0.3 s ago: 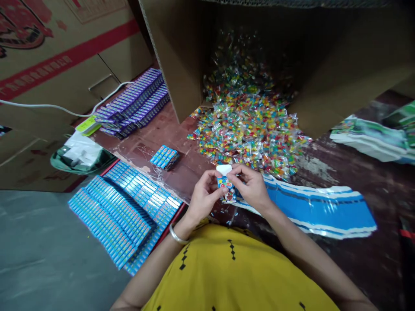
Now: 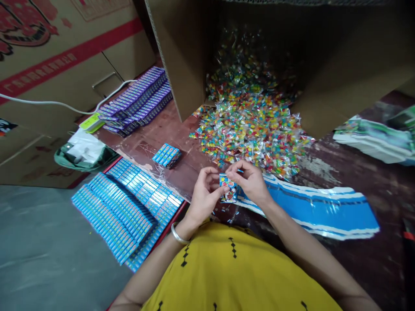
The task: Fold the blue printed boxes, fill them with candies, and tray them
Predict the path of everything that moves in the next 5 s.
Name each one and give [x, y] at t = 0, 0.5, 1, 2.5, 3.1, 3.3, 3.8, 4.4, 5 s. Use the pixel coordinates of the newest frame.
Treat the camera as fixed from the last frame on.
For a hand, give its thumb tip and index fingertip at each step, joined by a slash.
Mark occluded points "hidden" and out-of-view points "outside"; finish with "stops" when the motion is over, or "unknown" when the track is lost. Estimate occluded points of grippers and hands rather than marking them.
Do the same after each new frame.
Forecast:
blue printed candy box: [228, 188] [227, 187] [214, 180] [176, 158] stops
blue printed candy box: hidden hidden hidden [234, 183] [236, 182] [236, 177] [233, 178] [227, 193] [226, 182]
left hand: [230, 187]/[217, 173] [227, 189]/[222, 171] [212, 179]/[208, 177] [231, 192]/[222, 179] [233, 194]/[225, 177] [240, 191]/[229, 169] [238, 193]/[227, 168] [229, 196]/[236, 190] [225, 184]/[216, 166]
right hand: [227, 175]/[231, 174] [226, 173]/[229, 177] [216, 195]/[215, 163] [237, 169]/[235, 167] [238, 167]/[237, 168] [239, 165]/[241, 167] [238, 164]/[238, 166] [231, 195]/[233, 194] [229, 176]/[230, 164]

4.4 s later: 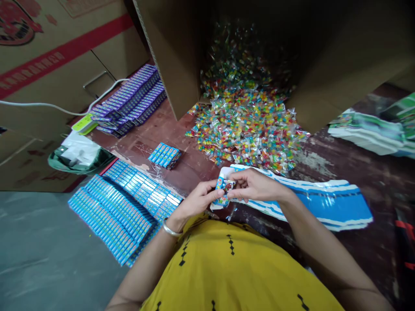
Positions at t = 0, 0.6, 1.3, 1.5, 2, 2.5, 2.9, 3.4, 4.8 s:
blue printed candy box: [224, 190] [223, 179] [219, 190] [216, 188] [216, 191] [211, 172] [211, 170] [213, 174] [217, 184]
clear-wrapped candy packet: hidden hidden hidden hidden hidden [227, 146] [224, 154] [220, 152] hidden
left hand: [226, 193]/[233, 187] [221, 181]/[212, 164] [218, 184]/[208, 174] [217, 185]/[208, 174] [216, 187]/[214, 175] [207, 177]/[199, 170] [211, 180]/[210, 173] [214, 181]/[210, 167] [216, 185]/[212, 169]
right hand: [228, 192]/[230, 191] [225, 174]/[226, 161] [217, 174]/[223, 173] [216, 174]/[221, 172] [216, 178]/[219, 180] [228, 145]/[226, 144] [227, 148]/[226, 149] [221, 152]/[214, 152] [216, 171]/[219, 173]

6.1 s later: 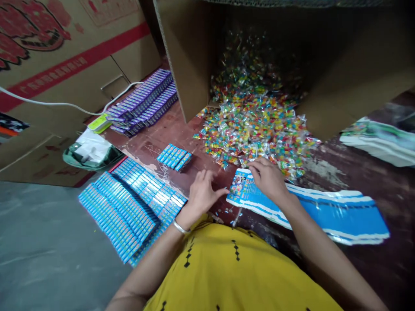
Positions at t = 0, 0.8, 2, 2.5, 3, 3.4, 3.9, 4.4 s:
blue printed candy box: [237, 186] [240, 177] [229, 183] [227, 190] [227, 191] [223, 195] [208, 177] [221, 178]
clear-wrapped candy packet: hidden hidden hidden hidden hidden hidden [229, 156] [223, 165]
left hand: [226, 189]/[214, 177] [245, 192]/[235, 171] [228, 185]/[223, 169] [226, 186]/[217, 176] [226, 190]/[221, 174] [222, 189]/[220, 178] [210, 186]/[206, 176] [223, 188]/[221, 179]
right hand: [251, 168]/[246, 167] [243, 164]/[243, 168] [231, 177]/[231, 167] [229, 175]/[232, 173] [227, 174]/[230, 176] [226, 186]/[225, 182] [230, 156]/[231, 155] [227, 161]/[226, 163]

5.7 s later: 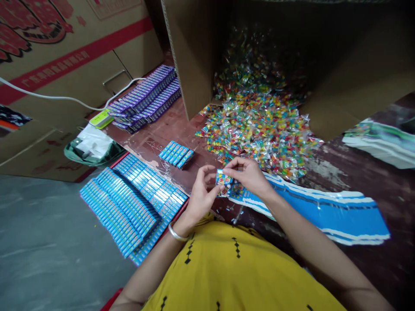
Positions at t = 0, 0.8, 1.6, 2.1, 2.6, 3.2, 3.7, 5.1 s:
blue printed candy box: [224, 182] [227, 186] [221, 180] [189, 158] stops
blue printed candy box: hidden hidden hidden hidden [240, 183] [241, 174] [232, 188] [230, 190]
left hand: [226, 186]/[216, 170] [226, 189]/[225, 172] [222, 181]/[214, 171] [191, 162]/[185, 160] [239, 196]/[230, 178] [246, 189]/[235, 167] [237, 191]/[242, 185] [231, 184]/[220, 175]
right hand: [222, 171]/[226, 170] [226, 171]/[228, 176] [219, 191]/[218, 167] [236, 176]/[243, 151] [247, 168]/[244, 169] [247, 162]/[247, 165] [238, 192]/[237, 190] [231, 174]/[236, 174]

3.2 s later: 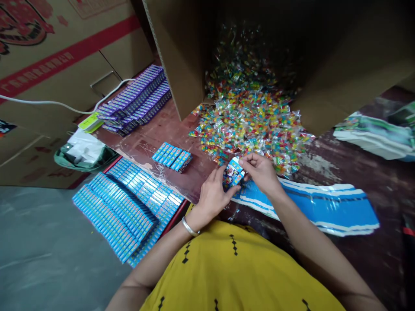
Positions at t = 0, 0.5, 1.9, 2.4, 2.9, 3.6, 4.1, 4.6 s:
blue printed candy box: [234, 173] [226, 188] [224, 190] [225, 189] [222, 192] [196, 185] [214, 179] [216, 177]
clear-wrapped candy packet: hidden hidden hidden hidden hidden [214, 158] [212, 160] [219, 165]
left hand: [240, 188]/[228, 166] [230, 191]/[236, 184] [224, 184]/[213, 176] [225, 186]/[218, 171] [219, 184]/[211, 178] [199, 193]/[199, 179] [214, 186]/[215, 180] [214, 186]/[214, 179]
right hand: [239, 161]/[240, 164] [231, 191]/[230, 189] [223, 174]/[229, 174] [226, 171]/[229, 176] [224, 202]/[214, 171] [215, 160]/[216, 158] [217, 160]/[215, 158] [225, 163]/[221, 167]

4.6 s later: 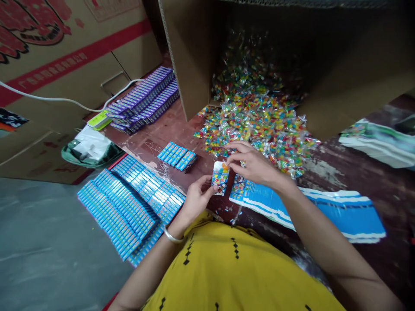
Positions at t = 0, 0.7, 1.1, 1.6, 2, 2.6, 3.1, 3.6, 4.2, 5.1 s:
blue printed candy box: [220, 178] [223, 181] [227, 187] [227, 185] [222, 181] [194, 160] [193, 164] stops
blue printed candy box: hidden hidden hidden hidden hidden hidden [240, 183] [242, 183] [231, 178] [229, 180]
left hand: [219, 186]/[218, 180] [224, 185]/[221, 173] [226, 185]/[215, 174] [224, 187]/[221, 169] [220, 180]/[214, 169] [198, 165]/[191, 160] [238, 197]/[230, 179] [240, 196]/[230, 178] [236, 183]/[239, 170] [228, 181]/[221, 164]
right hand: [231, 165]/[226, 168] [226, 175]/[225, 173] [225, 174]/[230, 173] [226, 171]/[229, 175] [220, 195]/[220, 167] [248, 170]/[249, 154] [243, 169]/[240, 169] [242, 168]/[239, 167] [236, 186]/[231, 167] [233, 177]/[233, 163]

